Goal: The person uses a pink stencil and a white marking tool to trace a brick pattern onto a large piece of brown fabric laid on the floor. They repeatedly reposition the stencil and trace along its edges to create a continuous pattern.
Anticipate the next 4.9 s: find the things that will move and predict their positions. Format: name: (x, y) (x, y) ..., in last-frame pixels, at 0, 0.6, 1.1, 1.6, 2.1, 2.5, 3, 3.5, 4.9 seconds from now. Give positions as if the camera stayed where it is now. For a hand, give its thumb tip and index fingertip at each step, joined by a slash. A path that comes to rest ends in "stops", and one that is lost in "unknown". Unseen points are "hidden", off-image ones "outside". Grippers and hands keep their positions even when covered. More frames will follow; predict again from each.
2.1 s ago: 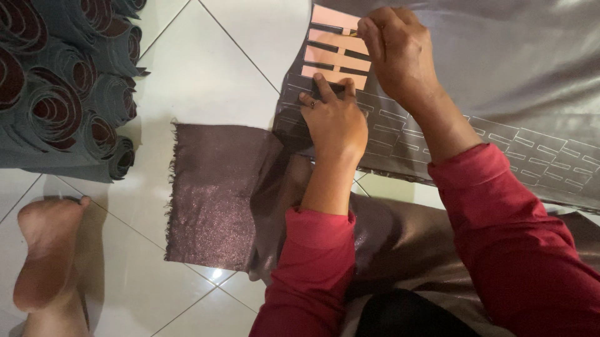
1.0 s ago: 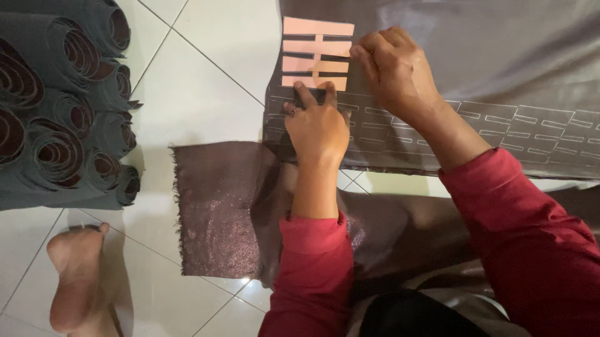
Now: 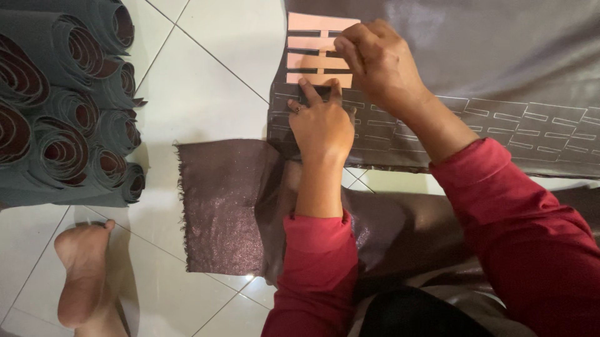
thin marking pen: (330, 51) (359, 52) (330, 54) (356, 57) (349, 67) (352, 70) (324, 72) (357, 74) (360, 56)
left hand: (351, 110)/(333, 78) (351, 110)/(332, 78) (350, 111)/(332, 78) (353, 110)/(333, 79) (353, 109)/(334, 79) (352, 111)/(334, 80) (348, 110)/(333, 80) (350, 108)/(333, 80) (332, 104)/(322, 80)
right hand: (340, 43)/(346, 44) (367, 43)/(370, 46) (339, 44)/(344, 46) (367, 50)/(368, 53) (366, 60)/(370, 61) (362, 61)/(368, 65) (332, 68)/(336, 67) (365, 67)/(368, 71) (377, 51)/(376, 54)

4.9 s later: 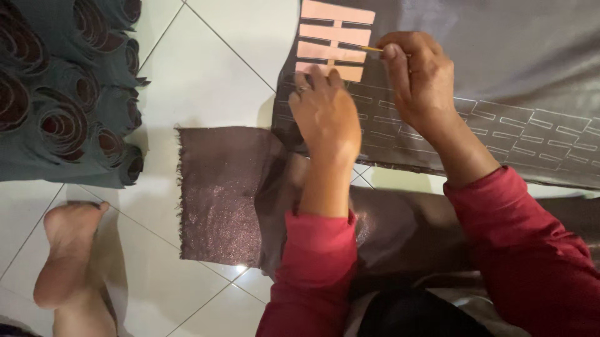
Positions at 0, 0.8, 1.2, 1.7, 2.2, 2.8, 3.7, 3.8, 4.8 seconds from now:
pink slotted stencil: (335, 41) (332, 38) (349, 38) (426, 43) (396, 50) (392, 51) stops
thin marking pen: (372, 49) outside hidden hidden hidden hidden hidden hidden hidden
left hand: (340, 97)/(331, 72) (374, 104)/(349, 66) (378, 109)/(359, 73) (341, 75)/(316, 48) (351, 76)/(311, 28) stops
right hand: (391, 45)/(389, 48) outside (366, 27)/(368, 5) (459, 28)/(458, 20) (432, 55)/(441, 32) (417, 72)/(439, 40) (424, 75)/(439, 42) stops

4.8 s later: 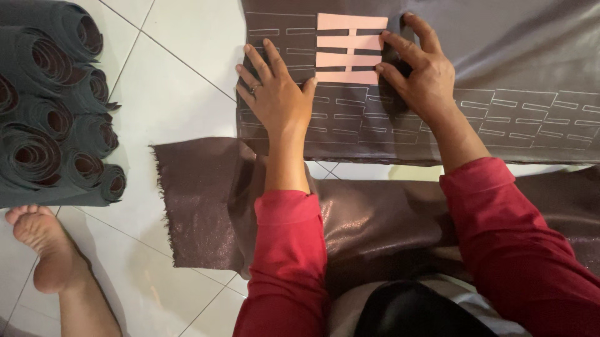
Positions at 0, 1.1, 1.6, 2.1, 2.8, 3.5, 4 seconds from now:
long brown fabric strip with frayed end: (370, 223) (370, 223) (370, 223) (370, 223) (370, 223) (370, 223) (429, 213)
left hand: (313, 80)/(265, 41) (364, 125)/(353, 72) (357, 114)/(364, 73) (358, 108)/(364, 72) (361, 98)/(344, 45) (189, 230)/(167, 222) (244, 280)/(253, 250)
right hand: (377, 69)/(387, 36) (378, 69)/(386, 36) (379, 68)/(386, 35) (378, 63)/(385, 29) outside outside (599, 280)/(567, 292)

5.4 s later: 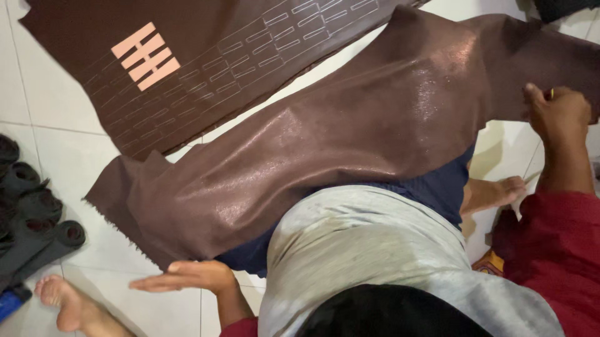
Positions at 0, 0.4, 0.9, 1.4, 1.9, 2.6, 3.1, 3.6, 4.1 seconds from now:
pink slotted stencil: (145, 56) (145, 56) (145, 56) (145, 56) (145, 56) (150, 52) (157, 50) (159, 50) (162, 50)
thin marking pen: (551, 94) hidden hidden hidden hidden (175, 16) (103, 20) (105, 30) (102, 35)
long brown fabric strip with frayed end: (337, 136) (326, 141) (320, 149) stops
left hand: (171, 265)/(137, 283) (76, 335)/outside unknown
right hand: (529, 91)/(537, 110) (504, 78)/(505, 67) (452, 77)/(462, 62) (416, 59)/(428, 48) (254, 67)/(245, 53) (172, 12)/(182, 22) (100, 19)/(104, 20) (103, 20)/(108, 20) (99, 24)/(105, 28)

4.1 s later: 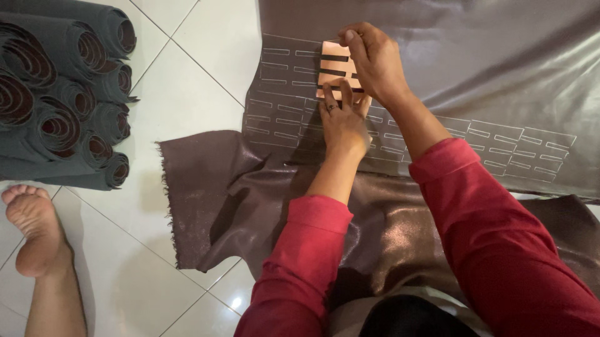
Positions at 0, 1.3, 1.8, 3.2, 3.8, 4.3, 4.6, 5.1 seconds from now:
thin marking pen: (339, 38) (390, 54) (387, 62) (381, 65) (383, 73) (382, 81) (369, 78) (352, 81)
left hand: (358, 131)/(367, 89) (362, 133)/(367, 85) (366, 135)/(368, 85) (367, 135)/(368, 85) (368, 136)/(368, 85) (368, 136)/(370, 85) (367, 136)/(369, 85) (368, 132)/(355, 85)
right hand: (351, 32)/(344, 33) (404, 45)/(400, 47) (398, 56)/(396, 57) (393, 60)/(391, 60) (392, 66)/(392, 66) (391, 75)/(391, 74) (378, 72)/(380, 69) (363, 80)/(366, 79)

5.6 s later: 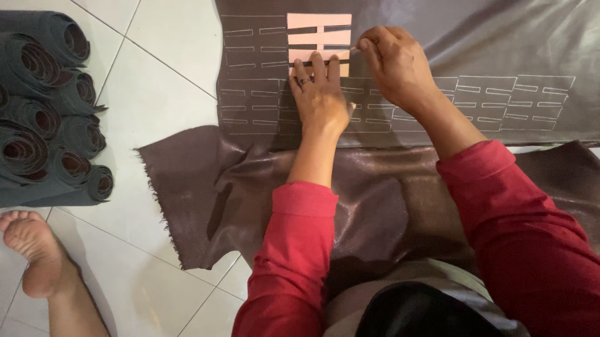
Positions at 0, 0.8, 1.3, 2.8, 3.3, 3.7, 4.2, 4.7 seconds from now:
pink slotted stencil: (320, 45) (320, 44) (319, 43) (318, 43) (306, 44) stops
thin marking pen: (355, 50) (326, 26) (319, 25) (316, 28) (296, 28) (296, 36) (296, 41) (294, 42)
left hand: (351, 105)/(332, 54) (352, 105)/(332, 53) (354, 103)/(333, 53) (354, 103)/(331, 53) (355, 100)/(331, 56) (356, 97)/(333, 58) (350, 98)/(330, 60) (331, 101)/(320, 62)
right hand: (365, 43)/(365, 42) (341, 23)/(338, 22) (330, 20)/(332, 20) (327, 22)/(327, 20) (304, 25)/(307, 25) (305, 28)/(306, 27) (305, 32)/(306, 30) (301, 35)/(303, 34)

